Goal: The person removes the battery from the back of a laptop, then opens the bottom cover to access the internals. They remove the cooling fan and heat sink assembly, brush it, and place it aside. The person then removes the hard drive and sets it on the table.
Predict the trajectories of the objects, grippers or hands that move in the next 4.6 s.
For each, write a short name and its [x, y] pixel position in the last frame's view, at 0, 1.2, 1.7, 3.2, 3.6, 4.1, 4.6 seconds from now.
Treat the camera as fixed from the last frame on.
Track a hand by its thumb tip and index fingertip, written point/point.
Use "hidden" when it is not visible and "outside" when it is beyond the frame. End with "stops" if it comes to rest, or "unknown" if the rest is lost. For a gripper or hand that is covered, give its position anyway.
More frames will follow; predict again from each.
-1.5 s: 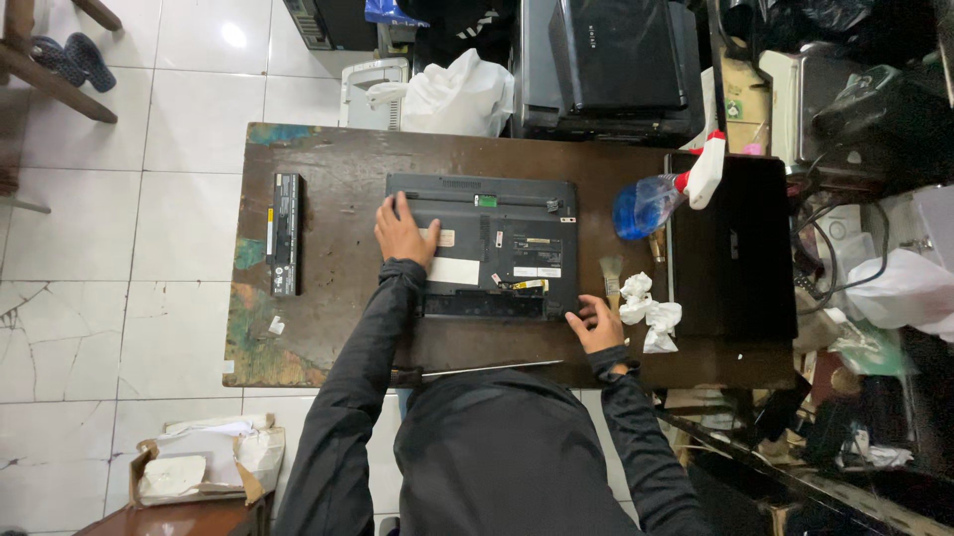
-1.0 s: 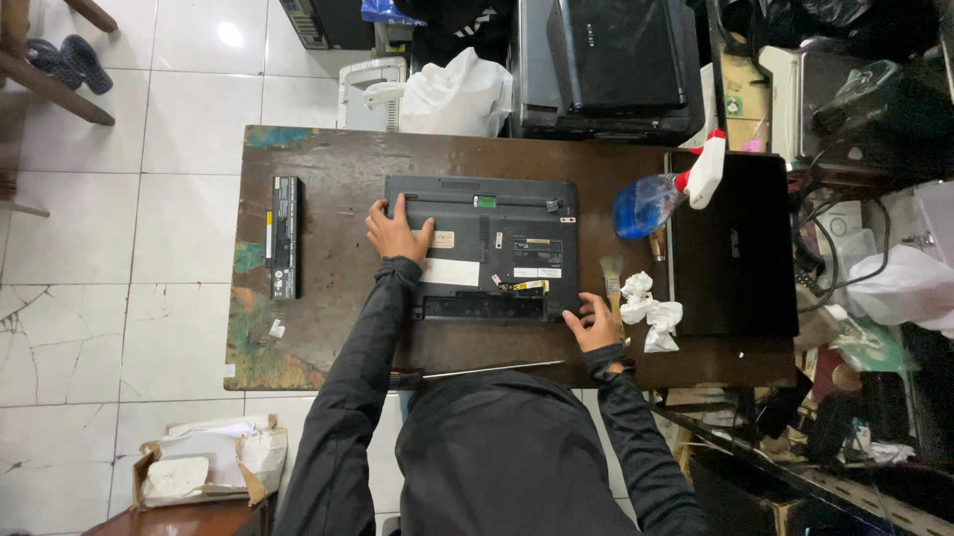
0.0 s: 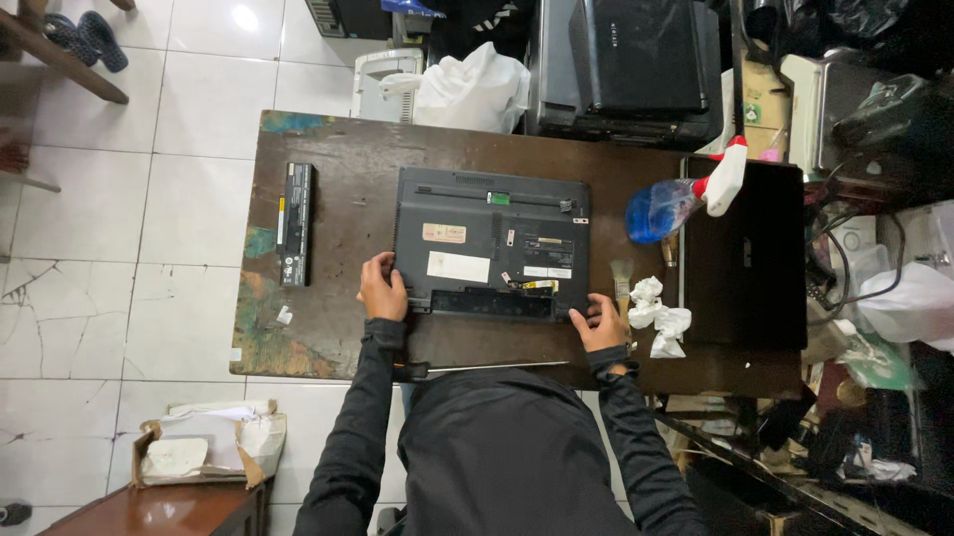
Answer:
laptop bottom cover with cooling fan: [461, 243] [461, 243] [460, 243] [460, 159] [461, 162] [459, 175] [482, 182]
left hand: [398, 276]/[393, 259] [404, 294]/[409, 267] [405, 303]/[452, 279] [388, 140]/[401, 121] [395, 144]/[406, 137] [398, 167]/[406, 155] [409, 176]/[424, 181]
right hand: [571, 317]/[591, 302] [570, 316]/[590, 301] [569, 315]/[590, 300] [516, 167]/[518, 163] [511, 171]/[521, 168] [510, 188]/[511, 189] [538, 194]/[545, 198]

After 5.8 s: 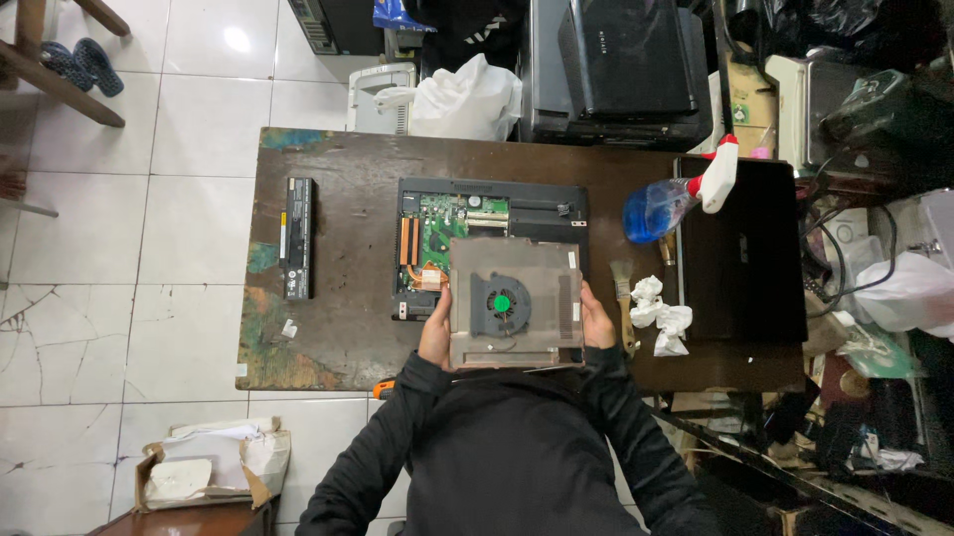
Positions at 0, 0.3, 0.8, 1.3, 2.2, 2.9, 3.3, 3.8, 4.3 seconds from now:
laptop bottom cover with cooling fan: [516, 302] [515, 326] [513, 308] [512, 304] [512, 306] [525, 306] [537, 316] [538, 310] [539, 299]
wooden-handled paintbrush: [625, 304] [625, 304] [625, 304] [625, 304] [625, 304] [616, 288] [630, 289] [650, 291] [661, 306]
left hand: [448, 293]/[475, 287] [453, 316]/[478, 314] [448, 301]/[473, 298] [445, 294]/[468, 288] [452, 299]/[469, 286] [483, 325]/[477, 296] [493, 340]/[493, 323] [500, 355]/[501, 349] [518, 358]/[525, 316]
right hand: [587, 298]/[575, 280] [581, 317]/[571, 303] [585, 295]/[572, 280] [585, 294]/[570, 279] [586, 295]/[570, 281] [612, 301]/[627, 288] [634, 311]/[636, 281] [672, 305]/[668, 283] [681, 315]/[665, 295]

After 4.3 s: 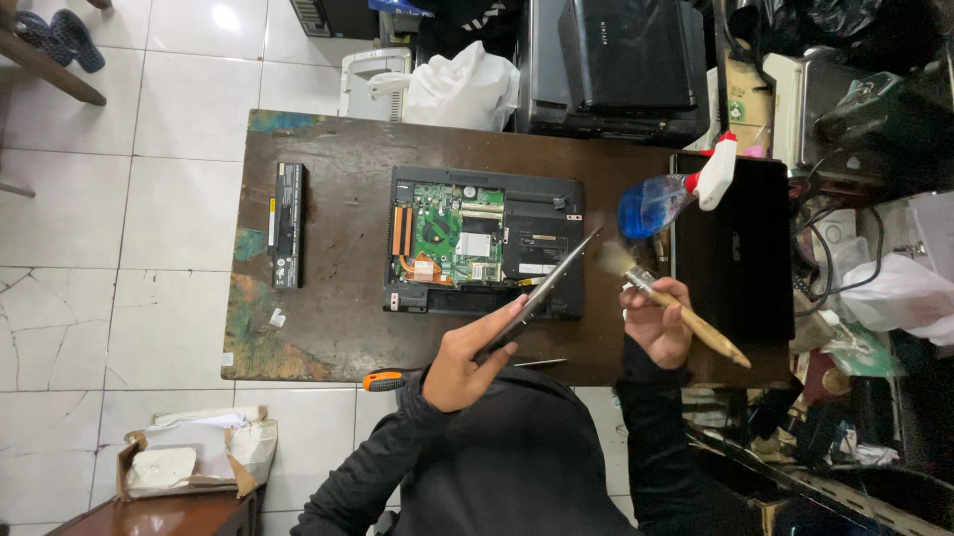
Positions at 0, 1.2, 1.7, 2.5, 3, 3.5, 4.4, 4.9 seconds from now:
laptop bottom cover with cooling fan: [540, 293] [552, 298] [544, 299] [516, 273] [423, 255] [464, 260] [479, 284] [366, 202]
wooden-handled paintbrush: [675, 305] [585, 320] [584, 319] [597, 309] [628, 324] [617, 325] [594, 290] [626, 298]
left hand: [516, 352]/[525, 311] [554, 373]/[547, 298] [558, 374]/[533, 287] [473, 296]/[470, 266] [463, 321]/[466, 311] [472, 318]/[473, 322] [490, 342]/[490, 347] [343, 259]/[340, 246]
right hand: [677, 313]/[662, 292] [562, 332]/[576, 303] [548, 352]/[566, 294] [566, 318]/[582, 287] [601, 337]/[620, 308] [615, 335]/[609, 302] [610, 329]/[612, 333] [611, 296]/[604, 294]

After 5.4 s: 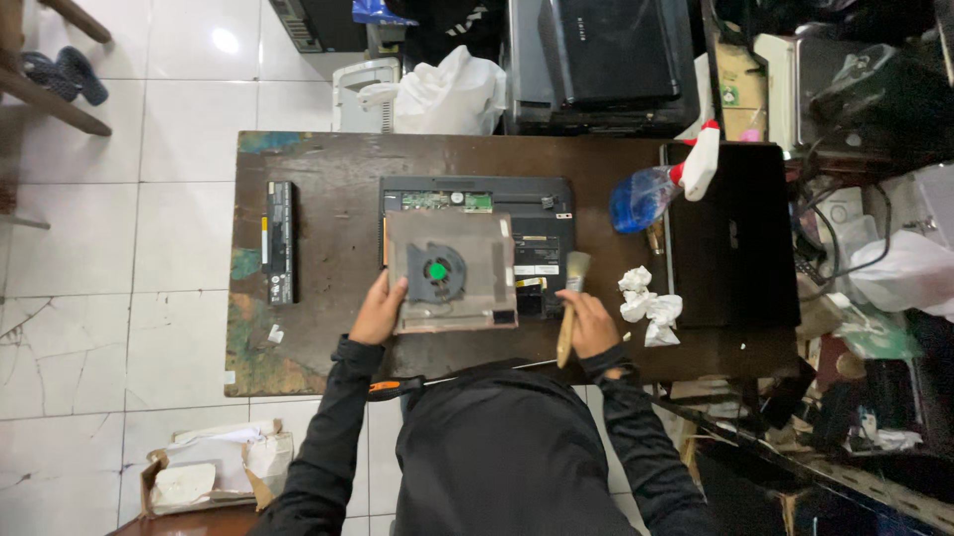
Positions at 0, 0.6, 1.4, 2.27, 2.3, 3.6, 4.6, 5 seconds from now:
laptop bottom cover with cooling fan: [452, 271] [480, 277] [450, 282] [463, 278] stops
wooden-handled paintbrush: [569, 307] [550, 248] [543, 245] [543, 245] [543, 245] [595, 262] [655, 262] [655, 262]
crumpled white tissues: [650, 305] [650, 305] [650, 305] [709, 271] [708, 273] [720, 285] stops
blue spray bottle with red and white trigger: [653, 192] [653, 192] [653, 192] [653, 192] [653, 192] [653, 192] [650, 193] [647, 171]
left hand: [406, 284]/[411, 267] [436, 289]/[440, 269] [405, 296]/[409, 279] [416, 295]/[423, 280] stops
right hand: [571, 316]/[557, 300] [556, 265]/[538, 254] [606, 292]/[620, 265] [716, 267]/[722, 257] [714, 267]/[720, 256] [594, 292]/[606, 263] [632, 233]/[683, 209] [633, 189]/[665, 164]

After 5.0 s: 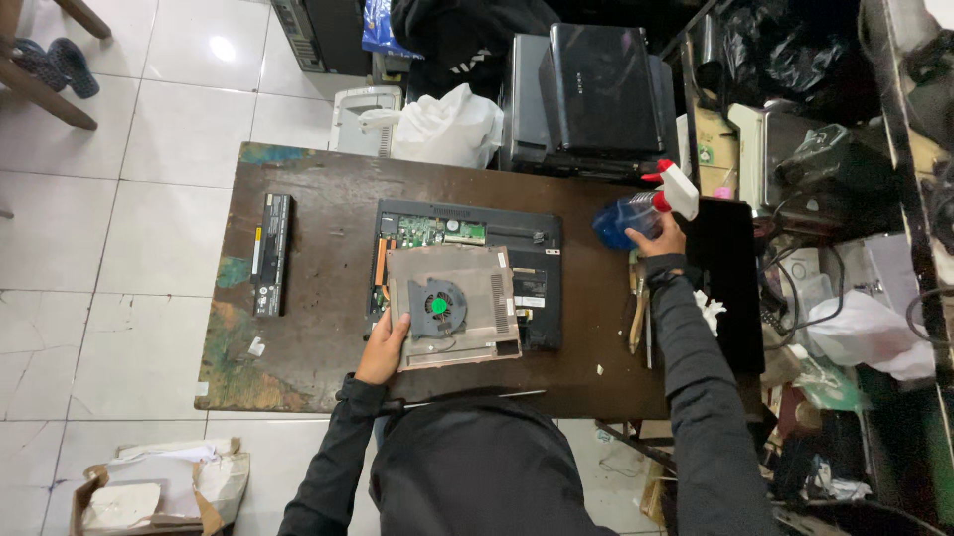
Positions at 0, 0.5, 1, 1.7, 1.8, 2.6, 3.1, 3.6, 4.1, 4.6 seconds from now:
black laptop with removable bottom panel: [480, 238] [480, 238] [480, 238] [470, 279] [469, 278] [495, 285] [506, 289] stops
laptop bottom cover with cooling fan: [453, 307] [496, 315] [527, 307] [548, 276] [544, 276] [575, 286] [521, 299] [461, 305] [442, 301] [403, 294]
blue spray bottle with red and white trigger: [635, 216] [632, 192] stops
left hand: [408, 320]/[413, 301] [446, 328]/[451, 307] [480, 318]/[481, 299] [377, 296]/[367, 289] [380, 299]/[370, 290] [426, 316]/[406, 300] [332, 316]/[318, 291] [323, 297]/[325, 291] [319, 303]/[323, 289] [402, 311]/[411, 304]
right hand: [621, 232]/[651, 211] [627, 209]/[647, 178] [593, 301]/[577, 281] [603, 289]/[583, 279] [599, 290]/[586, 279] [632, 291]/[631, 277] [582, 307]/[585, 295] [523, 305]/[526, 287] [500, 299]/[506, 294] [454, 280]/[462, 276]

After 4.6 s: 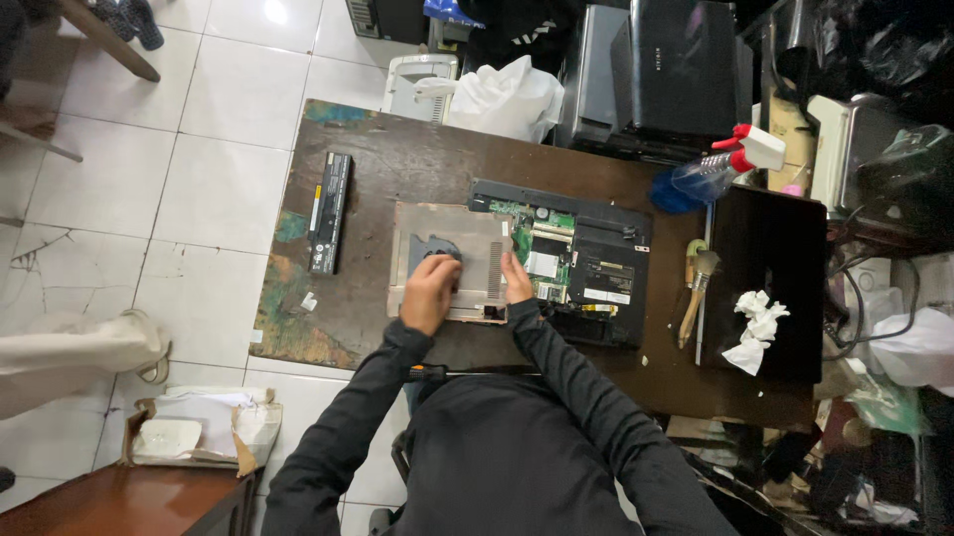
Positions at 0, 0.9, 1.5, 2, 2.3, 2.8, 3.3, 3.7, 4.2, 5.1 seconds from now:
laptop bottom cover with cooling fan: [452, 264] [452, 262] [453, 267] [450, 266] [449, 268] [449, 265] [491, 262] [487, 265] [473, 268] [472, 271]
left hand: [453, 279]/[463, 273] [382, 257]/[385, 243] [377, 260]/[380, 249] [372, 259]/[376, 245] [398, 254]/[399, 251] [469, 285]/[471, 283] [382, 244]/[376, 232] [378, 236]/[375, 232] [450, 285]/[451, 280] [387, 284]/[385, 264]
right hand: [505, 253]/[510, 251] [508, 257]/[515, 253] [516, 262]/[519, 252] [505, 258]/[512, 255] [506, 259]/[511, 255] [511, 260]/[513, 253] [552, 266]/[554, 262] [544, 264]/[549, 263] [531, 268]/[533, 265] [532, 267]/[535, 264]

